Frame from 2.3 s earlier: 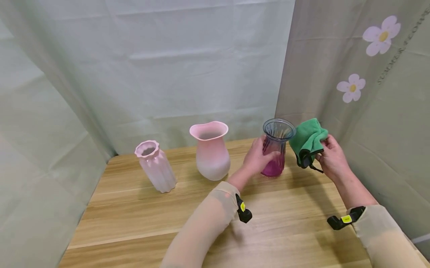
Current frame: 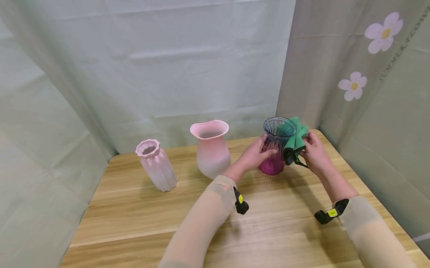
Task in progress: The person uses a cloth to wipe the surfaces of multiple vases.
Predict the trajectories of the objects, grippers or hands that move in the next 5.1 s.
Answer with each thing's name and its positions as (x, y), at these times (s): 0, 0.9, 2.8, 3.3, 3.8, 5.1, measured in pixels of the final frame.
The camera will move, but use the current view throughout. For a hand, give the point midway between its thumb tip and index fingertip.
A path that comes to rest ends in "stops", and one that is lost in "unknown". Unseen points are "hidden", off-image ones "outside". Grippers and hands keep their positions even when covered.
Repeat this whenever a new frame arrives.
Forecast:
green cleaning cloth: (294, 138) (290, 147) (309, 135) (312, 137) (309, 137) hidden
right hand: (291, 134) (284, 139) (308, 131) (313, 133) (310, 133) unknown

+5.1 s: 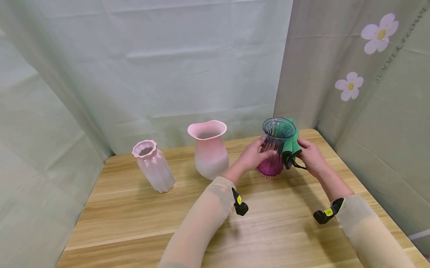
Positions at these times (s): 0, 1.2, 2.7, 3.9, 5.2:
green cleaning cloth: hidden (296, 136) (288, 158) (301, 133) hidden

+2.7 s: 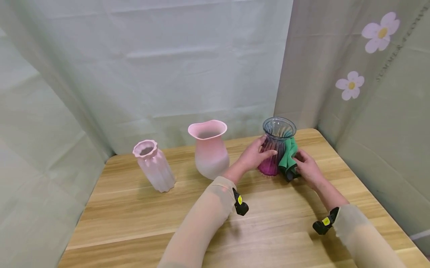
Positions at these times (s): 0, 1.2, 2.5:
green cleaning cloth: (289, 158) (301, 133) hidden
right hand: (283, 154) (298, 130) unknown

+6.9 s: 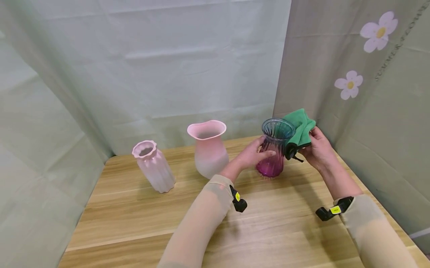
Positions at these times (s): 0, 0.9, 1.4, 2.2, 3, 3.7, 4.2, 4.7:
green cleaning cloth: (299, 131) (288, 151) (288, 159) (287, 149) (309, 137) (311, 135) (311, 134) (298, 134)
right hand: (295, 127) (283, 146) (281, 156) (284, 144) (307, 134) unknown

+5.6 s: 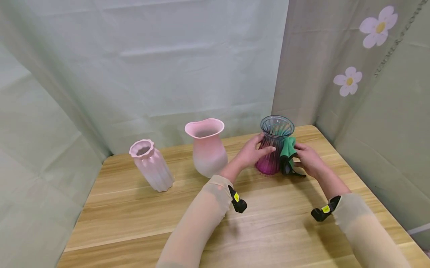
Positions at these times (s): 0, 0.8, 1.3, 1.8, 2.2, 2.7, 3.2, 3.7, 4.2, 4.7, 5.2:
green cleaning cloth: (288, 155) (291, 142) (295, 133) (290, 141) (288, 156) (288, 154) (296, 132) (299, 127) (298, 147) (297, 167) (296, 187)
right hand: (280, 145) (283, 134) (287, 130) (282, 136) (280, 150) (281, 144) (288, 129) (295, 123) unknown

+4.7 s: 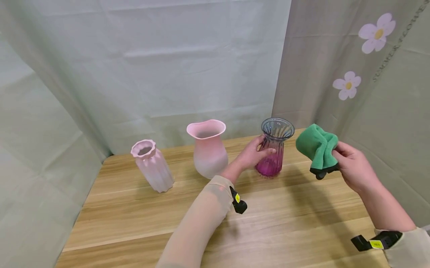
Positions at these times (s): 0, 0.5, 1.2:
green cleaning cloth: (297, 168) (296, 188) (279, 202)

